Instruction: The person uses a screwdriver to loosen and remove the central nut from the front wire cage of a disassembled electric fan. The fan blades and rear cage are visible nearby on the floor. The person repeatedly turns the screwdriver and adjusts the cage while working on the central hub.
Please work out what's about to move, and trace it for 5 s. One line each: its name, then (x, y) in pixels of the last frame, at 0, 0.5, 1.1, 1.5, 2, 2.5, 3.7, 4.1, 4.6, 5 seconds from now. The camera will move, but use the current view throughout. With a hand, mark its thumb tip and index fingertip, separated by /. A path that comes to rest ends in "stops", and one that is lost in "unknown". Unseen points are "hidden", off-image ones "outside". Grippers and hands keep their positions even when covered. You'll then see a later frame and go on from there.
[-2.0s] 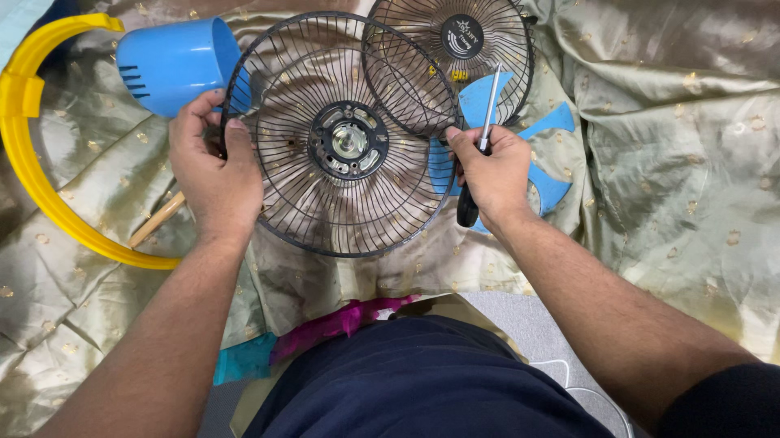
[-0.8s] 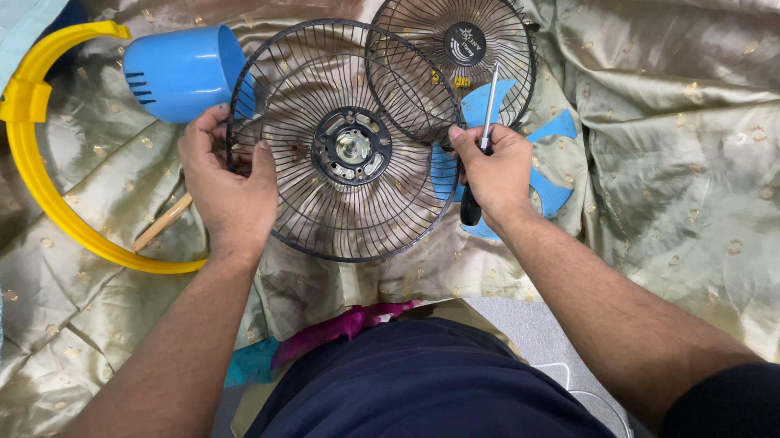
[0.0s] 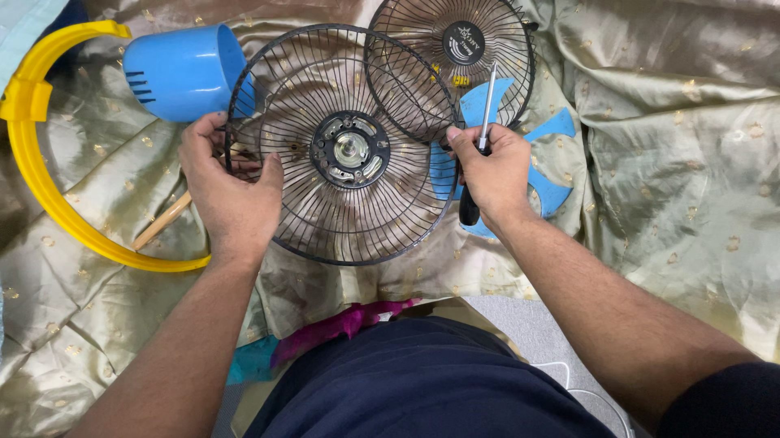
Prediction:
black-handled screwdriver: (481, 145) (481, 141) (482, 139) (483, 128) (494, 137) (512, 118) (412, 141) (416, 132) (425, 127) (416, 136)
left hand: (275, 160)/(221, 116) (275, 160)/(218, 118) (277, 163)/(218, 120) (303, 177)/(223, 132) (321, 199)/(295, 125) (348, 197)/(318, 121) (350, 204)/(315, 131) (354, 203)/(319, 128) (344, 197)/(307, 121) (346, 194)/(310, 122)
right hand: (450, 132)/(455, 144) (448, 129)/(454, 141) (449, 127)/(455, 141) (451, 119)/(457, 126) (462, 121)/(472, 115) (481, 95)/(487, 87) (388, 146)/(379, 140) (391, 134)/(385, 132) (395, 132)/(393, 133) (390, 146)/(387, 144)

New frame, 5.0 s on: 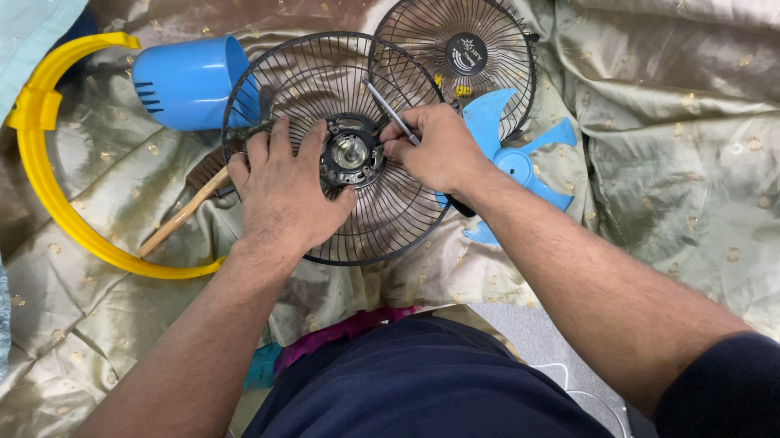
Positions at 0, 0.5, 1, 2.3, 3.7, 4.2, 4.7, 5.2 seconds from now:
black wire fan cage with metal motor hub: (346, 151) (345, 150) (345, 150) (359, 156) stops
black-handled screwdriver: (416, 141) (407, 151) (395, 152) (395, 131) (395, 127) (395, 129) (387, 125) (370, 126)
left hand: (347, 197)/(313, 127) (345, 196)/(304, 120) (340, 197)/(292, 134) (333, 198)/(329, 132) (345, 206)/(333, 130) (347, 214)/(327, 138) stops
right hand: (390, 150)/(388, 149) (386, 164)/(383, 160) (374, 156)/(384, 156) (374, 135)/(383, 136) (374, 131)/(383, 133) (373, 134)/(384, 133) (365, 132)/(376, 129) (352, 128)/(365, 134)

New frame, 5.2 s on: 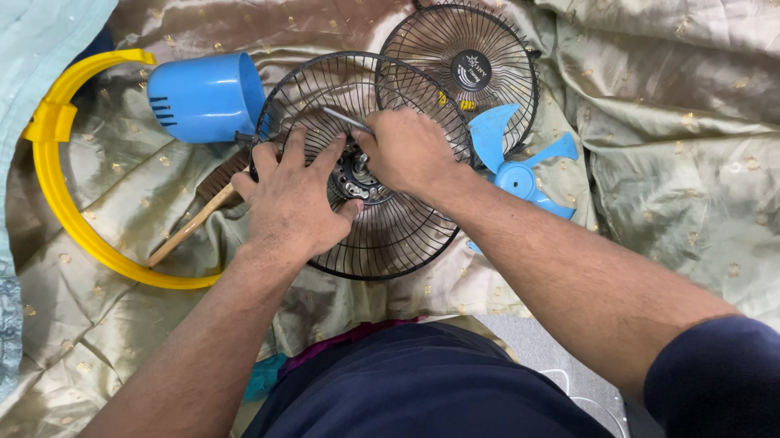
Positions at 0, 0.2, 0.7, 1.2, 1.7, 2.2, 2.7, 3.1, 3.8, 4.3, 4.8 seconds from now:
black-handled screwdriver: (375, 133) (379, 132) (379, 136) (389, 131) (390, 132) (384, 128) (388, 135) (392, 139) (390, 132) (413, 127) (395, 139)
left hand: (354, 214)/(335, 142) (354, 215)/(339, 141) (339, 215)/(309, 143) (271, 167)/(292, 159) (250, 159)/(276, 130) (245, 145)/(274, 133) (249, 151)/(275, 130) (263, 160)/(283, 141) (261, 162)/(276, 138) stops
right hand: (358, 135)/(370, 141) (359, 131)/(373, 139) (361, 146)/(369, 138) (369, 140)/(384, 138) (370, 138)/(386, 137) (373, 141)/(383, 139) (375, 141)/(389, 145) (378, 145)/(384, 145) (382, 145)/(385, 142) (397, 135)/(397, 131) (380, 146)/(387, 145)

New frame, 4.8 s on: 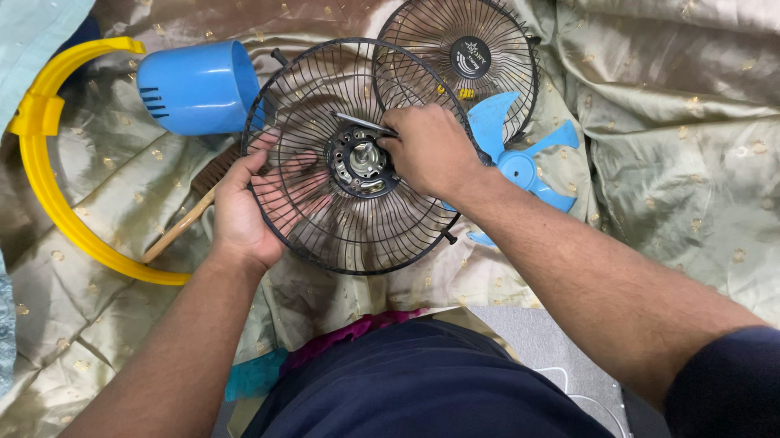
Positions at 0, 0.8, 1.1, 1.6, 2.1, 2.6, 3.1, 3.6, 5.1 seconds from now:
black-handled screwdriver: (396, 134) (395, 142) (394, 137) (399, 134) (397, 141) (389, 136) (454, 93) (452, 131) (437, 121)
right hand: (381, 140)/(388, 140) (375, 149)/(387, 134) (378, 144)/(386, 140) (366, 131)/(395, 140) (376, 152)/(376, 136) (371, 139)/(392, 144) (443, 119)/(434, 58) (485, 164)/(478, 125) (468, 110)/(490, 84)

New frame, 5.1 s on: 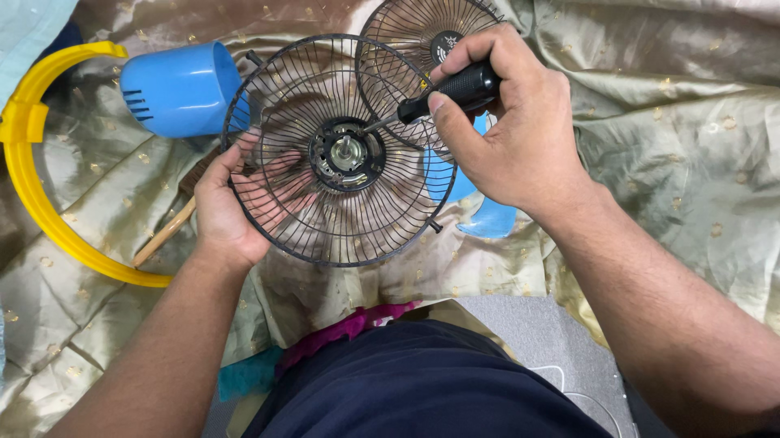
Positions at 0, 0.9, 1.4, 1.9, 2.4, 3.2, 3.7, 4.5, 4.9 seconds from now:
black wire fan cage with metal motor hub: (345, 152) (345, 151) (345, 149) (345, 150) (344, 152) (329, 148) (324, 150) (329, 152) (328, 155)
black-handled screwdriver: (409, 111) (406, 113) (393, 99) (398, 94) (397, 101) (381, 101) (359, 100) (373, 107) (374, 107)
left hand: (236, 147)/(260, 134) (236, 148)/(260, 131) (235, 143)/(258, 127) (233, 142)/(257, 127) (236, 143)/(260, 122) (235, 163)/(235, 120) (219, 152)/(223, 119) (218, 177)/(225, 123) (233, 188)/(223, 130)
right hand: (440, 98)/(460, 70) (426, 114)/(439, 86) (407, 103)/(420, 44) (411, 87)/(463, 47) (405, 87)/(471, 66) (393, 93)/(458, 56) (385, 102)/(376, 36) (383, 98)/(432, 51) (404, 103)/(411, 39)

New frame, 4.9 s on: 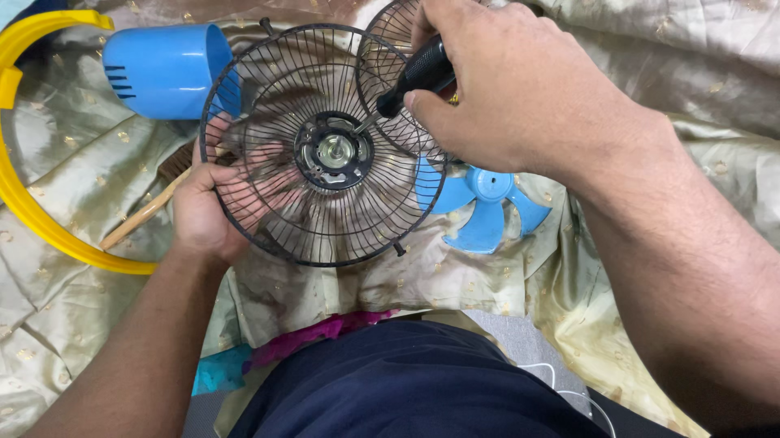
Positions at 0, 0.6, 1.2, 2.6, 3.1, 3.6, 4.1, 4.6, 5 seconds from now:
left hand: (234, 172)/(228, 112) (239, 168)/(229, 113) (233, 170)/(229, 118) (237, 166)/(233, 113) (232, 163)/(236, 117) (232, 163)/(234, 115) (232, 164)/(240, 117) (235, 160)/(238, 113) (234, 158)/(250, 123)
right hand: (421, 102)/(434, 41) (405, 98)/(441, 61) (405, 104)/(439, 35) (400, 104)/(418, 41) (385, 101)/(424, 31) (403, 107)/(440, 20) (394, 105)/(400, 18) (391, 94)/(430, 41) (390, 95)/(428, 51)

